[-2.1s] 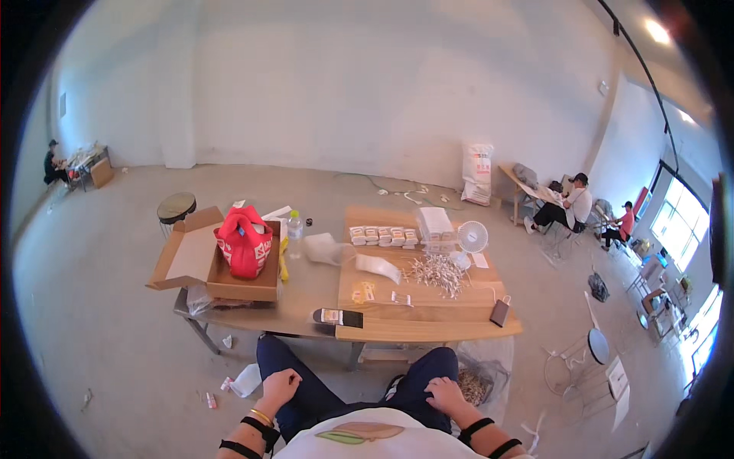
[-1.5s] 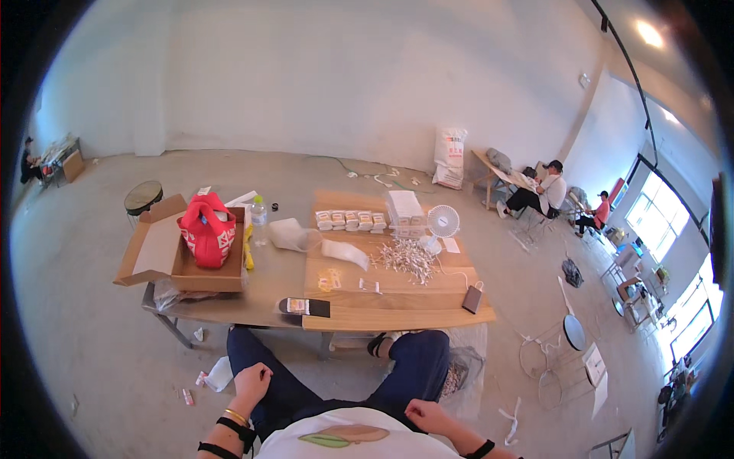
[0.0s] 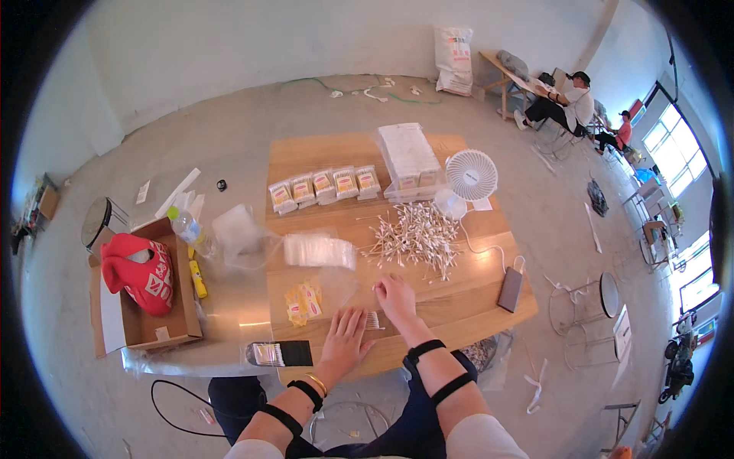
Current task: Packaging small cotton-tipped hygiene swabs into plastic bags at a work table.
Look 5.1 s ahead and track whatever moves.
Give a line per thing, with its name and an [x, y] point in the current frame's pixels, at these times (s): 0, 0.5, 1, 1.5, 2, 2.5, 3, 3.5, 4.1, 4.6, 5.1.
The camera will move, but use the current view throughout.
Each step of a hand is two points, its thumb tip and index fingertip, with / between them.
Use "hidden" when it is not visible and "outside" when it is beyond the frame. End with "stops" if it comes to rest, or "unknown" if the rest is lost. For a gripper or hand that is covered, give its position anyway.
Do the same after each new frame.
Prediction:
bunch of cotton swabs: [369, 320] [369, 330] [369, 330] [363, 331] [364, 331] [363, 334] stops
left hand: [373, 341]/[363, 311] [371, 351]/[362, 319] [371, 351]/[362, 319] [369, 350]/[357, 318] [369, 344]/[355, 314] [360, 350]/[344, 317] unknown
right hand: [380, 285]/[382, 284] [379, 311]/[381, 310] [378, 304]/[382, 303] [368, 317]/[364, 305] [388, 324]/[382, 314] [372, 338]/[377, 316] [390, 305]/[392, 301] [358, 346]/[372, 314] [413, 283]/[419, 273] [372, 315]/[372, 313] [361, 348]/[370, 315]

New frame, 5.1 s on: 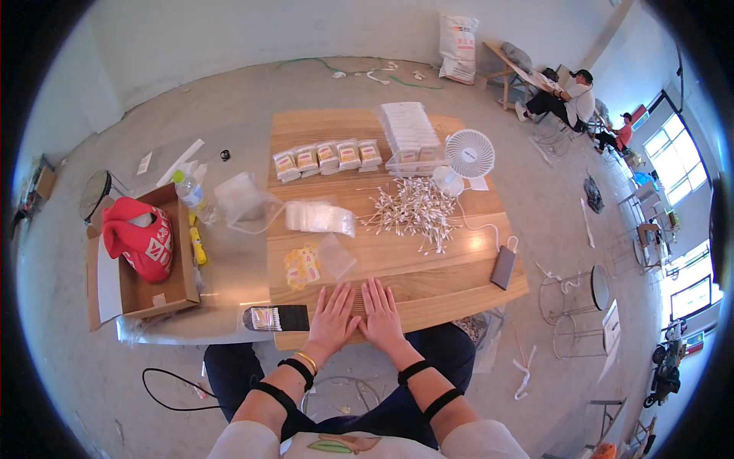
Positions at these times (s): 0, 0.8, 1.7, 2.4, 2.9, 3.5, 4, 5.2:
bunch of cotton swabs: [358, 301] [319, 310] [281, 316] hidden hidden hidden hidden hidden
bunch of cotton swabs: hidden hidden hidden hidden hidden [384, 217] [386, 272] [374, 293]
left hand: [360, 319]/[350, 288] [258, 313]/[242, 298] [254, 298]/[260, 315] [248, 303]/[249, 308] [349, 307]/[343, 278] [357, 298]/[342, 267] [357, 298]/[343, 264] [362, 303]/[357, 275]
right hand: [357, 317]/[366, 284] [321, 324]/[328, 293] [280, 333]/[285, 301] [294, 321]/[300, 291] [347, 286]/[349, 268] [371, 234]/[371, 223] [366, 290]/[367, 283] [384, 298]/[383, 284]

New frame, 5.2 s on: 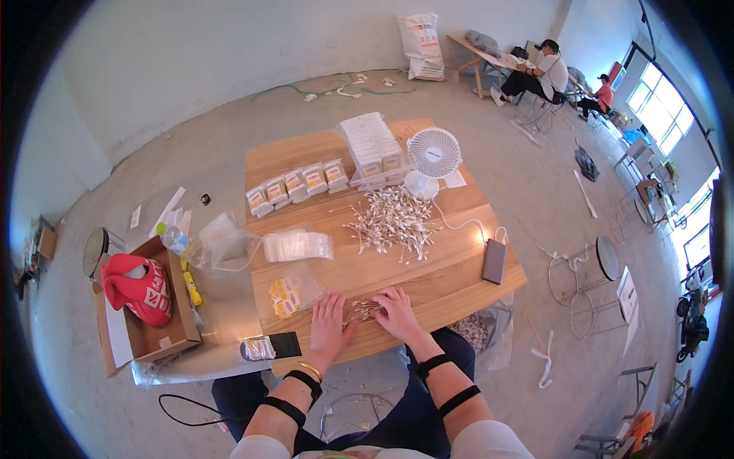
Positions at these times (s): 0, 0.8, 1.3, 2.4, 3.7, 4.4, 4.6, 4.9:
bunch of cotton swabs: [364, 310] [366, 309] [354, 318] [350, 319] [351, 306] [345, 294] [351, 302] [352, 309]
left hand: [353, 321]/[343, 295] [344, 322]/[345, 318] [344, 332]/[340, 307] [360, 350]/[343, 316] [362, 324]/[342, 291] [360, 304]/[338, 273] [365, 315]/[339, 282] [367, 330]/[344, 297]
right hand: [375, 313]/[371, 299] [401, 301]/[399, 299] [368, 307]/[364, 298] [377, 306]/[380, 293] [376, 308]/[379, 293] unknown

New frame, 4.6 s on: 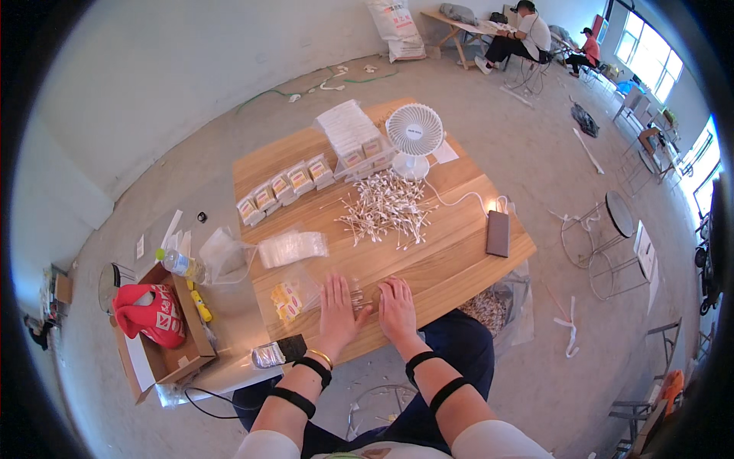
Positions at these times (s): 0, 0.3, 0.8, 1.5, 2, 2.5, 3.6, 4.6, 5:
bunch of cotton swabs: [354, 296] [357, 303] [356, 304] [348, 309] [358, 307] [355, 308] [347, 313] [356, 314] [361, 311]
left hand: [370, 307]/[340, 278] [374, 322]/[346, 292] [374, 323]/[346, 293] [367, 326]/[345, 294] [373, 325]/[346, 295] [367, 331]/[345, 300] [361, 327]/[328, 302] [368, 331]/[343, 303] [376, 328]/[353, 298]
right hand: [382, 297]/[382, 284] [382, 298]/[381, 284] [380, 298]/[381, 284] [351, 297]/[347, 286] [383, 297]/[380, 282] [361, 300]/[358, 293] [351, 330]/[356, 296] [358, 328]/[361, 295] unknown

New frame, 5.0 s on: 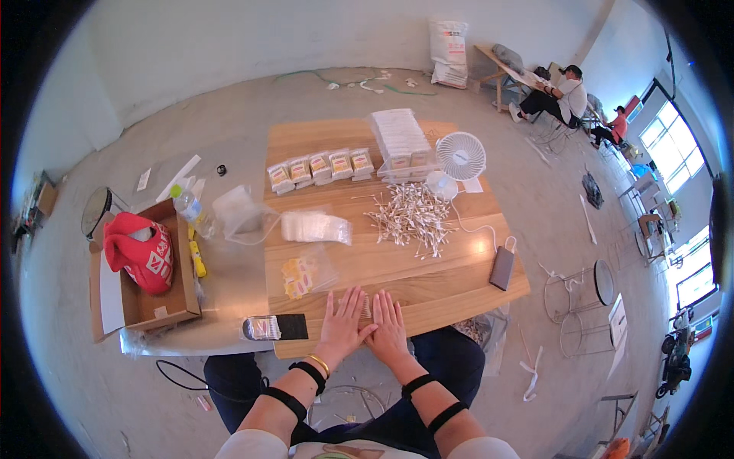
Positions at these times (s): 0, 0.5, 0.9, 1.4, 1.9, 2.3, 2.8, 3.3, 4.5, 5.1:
bunch of cotton swabs: [366, 306] [351, 311] [350, 312] [302, 321] [288, 325] [283, 324] hidden hidden hidden hidden
bunch of cotton swabs: hidden hidden hidden hidden hidden hidden hidden [381, 228] [355, 282] [348, 307]
small labeled plastic bag of swabs: [263, 328] [263, 328] [263, 328] [271, 326] [279, 325] [275, 324] [260, 328] stops
left hand: [376, 326]/[361, 292] [354, 327]/[329, 293] [359, 329]/[331, 298] [249, 310]/[253, 318] [259, 306]/[266, 320] [254, 308]/[260, 317] [309, 325]/[302, 307] [341, 331]/[340, 303] [335, 334]/[333, 303] [337, 335]/[331, 300]

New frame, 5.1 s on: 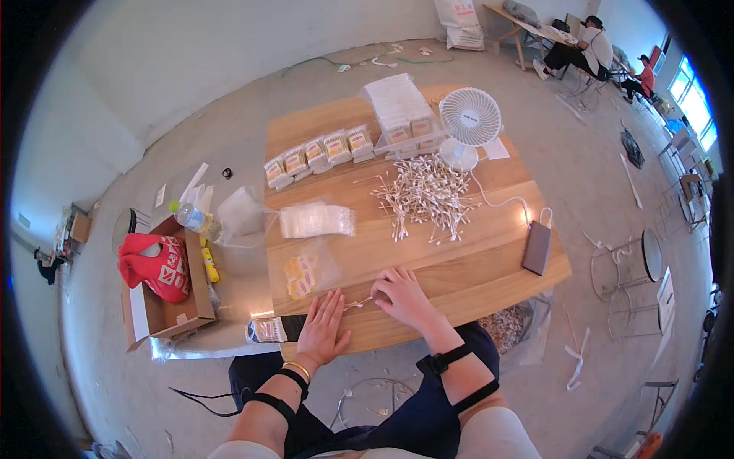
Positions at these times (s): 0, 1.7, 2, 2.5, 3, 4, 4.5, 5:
bunch of cotton swabs: [359, 303] [359, 306] [349, 304] [343, 303] [348, 304] [353, 308] stops
left hand: [349, 333]/[341, 296] [352, 335]/[345, 299] [352, 335]/[339, 296] [354, 330]/[338, 293] [361, 324]/[346, 291] stops
right hand: [376, 300]/[378, 293] [371, 283]/[375, 269] [353, 297]/[351, 291] [345, 282]/[343, 285] [348, 280]/[341, 284] [379, 259]/[368, 260] [375, 275]/[364, 275] [357, 286]/[349, 280]

